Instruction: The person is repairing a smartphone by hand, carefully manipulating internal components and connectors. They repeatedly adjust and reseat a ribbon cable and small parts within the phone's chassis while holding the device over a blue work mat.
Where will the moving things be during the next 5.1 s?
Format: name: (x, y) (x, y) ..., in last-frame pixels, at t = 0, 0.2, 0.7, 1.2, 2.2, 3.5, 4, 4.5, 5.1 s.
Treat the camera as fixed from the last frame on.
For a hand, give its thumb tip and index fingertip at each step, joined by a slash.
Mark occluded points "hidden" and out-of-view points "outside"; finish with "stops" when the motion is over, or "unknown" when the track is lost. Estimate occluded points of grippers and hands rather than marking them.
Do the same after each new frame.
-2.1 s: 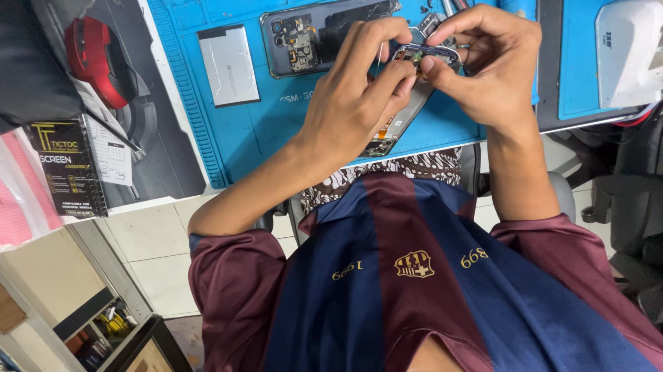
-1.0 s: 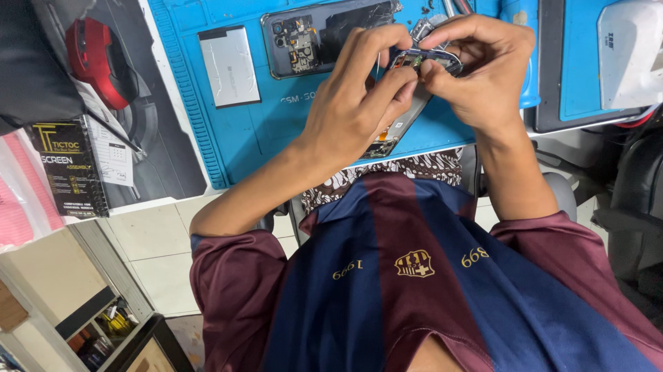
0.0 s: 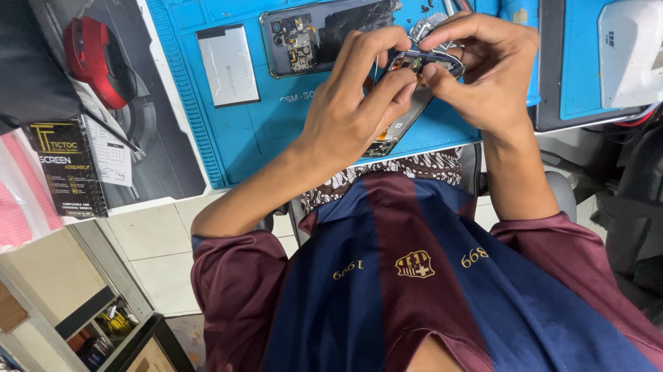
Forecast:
right hand: (430, 65)/(431, 40) (429, 67)/(435, 44) (431, 70)/(434, 45) (432, 70)/(436, 46) (434, 69)/(437, 47) (437, 73)/(437, 49) stops

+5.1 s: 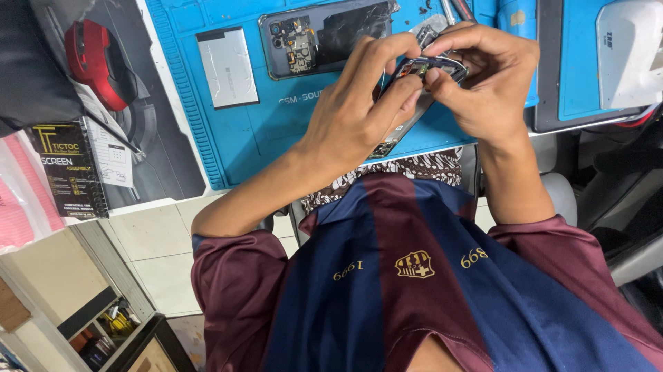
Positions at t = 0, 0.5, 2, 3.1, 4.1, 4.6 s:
small black plastic board cover: (427, 37) (424, 38) (435, 41) stops
right hand: (425, 69)/(433, 55) (424, 69)/(431, 53) (432, 66)/(436, 50) (430, 64)/(433, 52) (432, 65)/(440, 53) (441, 72)/(446, 56)

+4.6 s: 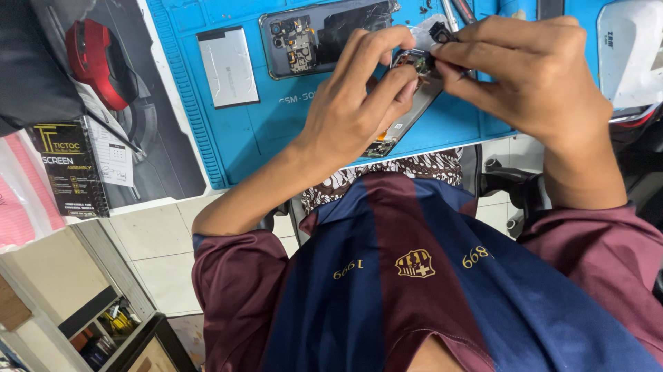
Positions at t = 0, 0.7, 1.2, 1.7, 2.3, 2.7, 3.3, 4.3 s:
open smartphone chassis with orange ribbon cables: (404, 104) (401, 105) (400, 106) (397, 112) (397, 113) (399, 114) (397, 114) (359, 138)
small black plastic board cover: (442, 35) (424, 49) (416, 54) (415, 64) (420, 68) (428, 72) (432, 66) (432, 48)
left hand: (406, 86)/(407, 75) (401, 90)/(401, 79) (402, 91)/(407, 77) (398, 90)/(406, 75) (394, 93)/(402, 78) (423, 94)/(412, 48) (417, 85)/(416, 49) (355, 92)/(354, 60)
right hand: (443, 68)/(449, 51) (466, 81)/(428, 61) (471, 85)/(433, 60) (468, 85)/(424, 65) (471, 91)/(432, 69) (466, 90)/(439, 77) (454, 75)/(445, 69) (442, 61)/(442, 56)

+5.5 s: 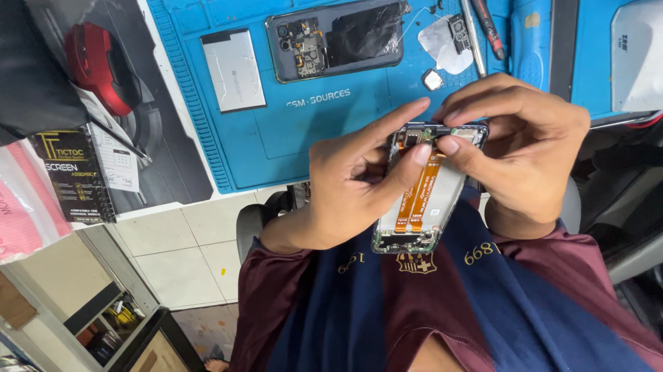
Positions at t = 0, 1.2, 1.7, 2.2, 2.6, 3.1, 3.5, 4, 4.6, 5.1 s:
open smartphone chassis with orange ribbon cables: (427, 188) (434, 198) (437, 199) (454, 191) (456, 185) (456, 179) (459, 177) (456, 175) stops
left hand: (424, 152)/(417, 104) (446, 170)/(443, 119) (446, 174)/(446, 125) (446, 181)/(448, 137) (443, 184)/(445, 140) (448, 185)/(452, 140) (449, 185)/(452, 141) (444, 180)/(441, 133) (439, 179)/(443, 136) (443, 179)/(447, 133)
right hand: (440, 136)/(455, 113) (457, 154)/(452, 123) (457, 154)/(459, 126) (472, 178)/(470, 148) (471, 170)/(463, 145) (468, 170)/(466, 144) (464, 171)/(463, 138) (459, 179)/(459, 141) (461, 171)/(457, 136) (457, 177)/(461, 138)

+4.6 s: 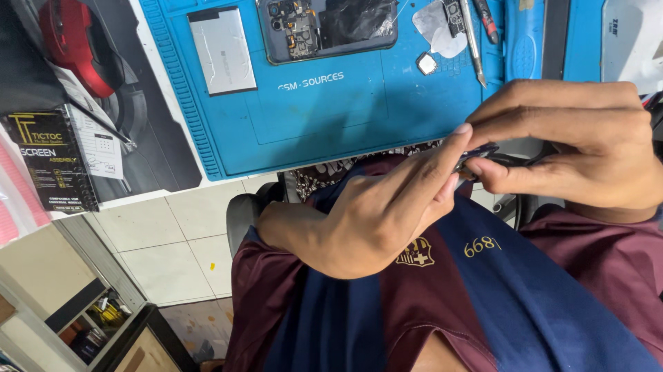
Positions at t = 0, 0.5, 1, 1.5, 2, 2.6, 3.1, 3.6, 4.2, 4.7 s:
open smartphone chassis with orange ribbon cables: (467, 165) (467, 165) (467, 161) (474, 159) (475, 157) (479, 158) (481, 159) (484, 160) (473, 133) (464, 109)
left hand: (446, 173)/(454, 128) (450, 173)/(459, 125) (441, 173)/(450, 133) (442, 173)/(452, 137) (443, 170)/(455, 134) (444, 174)/(455, 138) (441, 173)/(455, 140) (442, 173)/(457, 139) (443, 173)/(459, 137) (437, 132)/(444, 78)
right hand: (470, 165)/(466, 128) (464, 171)/(469, 130) (470, 157)/(469, 127) (472, 160)/(474, 129) (471, 158)/(474, 130) (472, 163)/(477, 132) (473, 159)/(476, 130) (473, 161)/(478, 135) (475, 161)/(477, 133) (468, 100)/(464, 74)

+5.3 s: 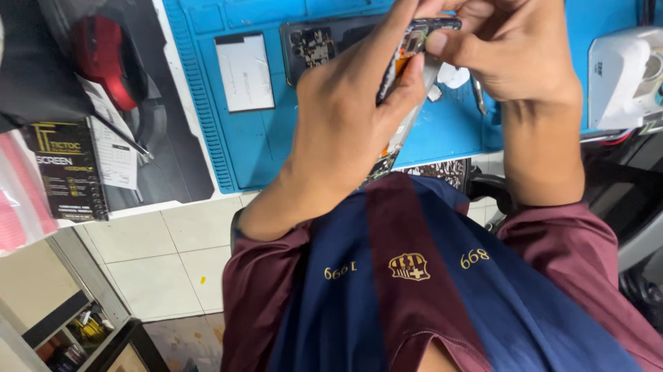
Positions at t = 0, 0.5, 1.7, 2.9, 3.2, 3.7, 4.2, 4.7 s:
open smartphone chassis with orange ribbon cables: (408, 99) (398, 71) (430, 75) (413, 84) (413, 84) (421, 84) (444, 69) (471, 29)
left hand: (415, 69)/outside (422, 8)/outside (418, 84)/outside (427, 48)/outside (428, 48)/outside (432, 54)/outside (418, 63)/outside (408, 84)/outside
right hand: (437, 37)/(438, 11) outside (477, 37)/outside (455, 17)/outside (451, 14)/outside (452, 19)/outside (456, 19)/outside (455, 37)/outside

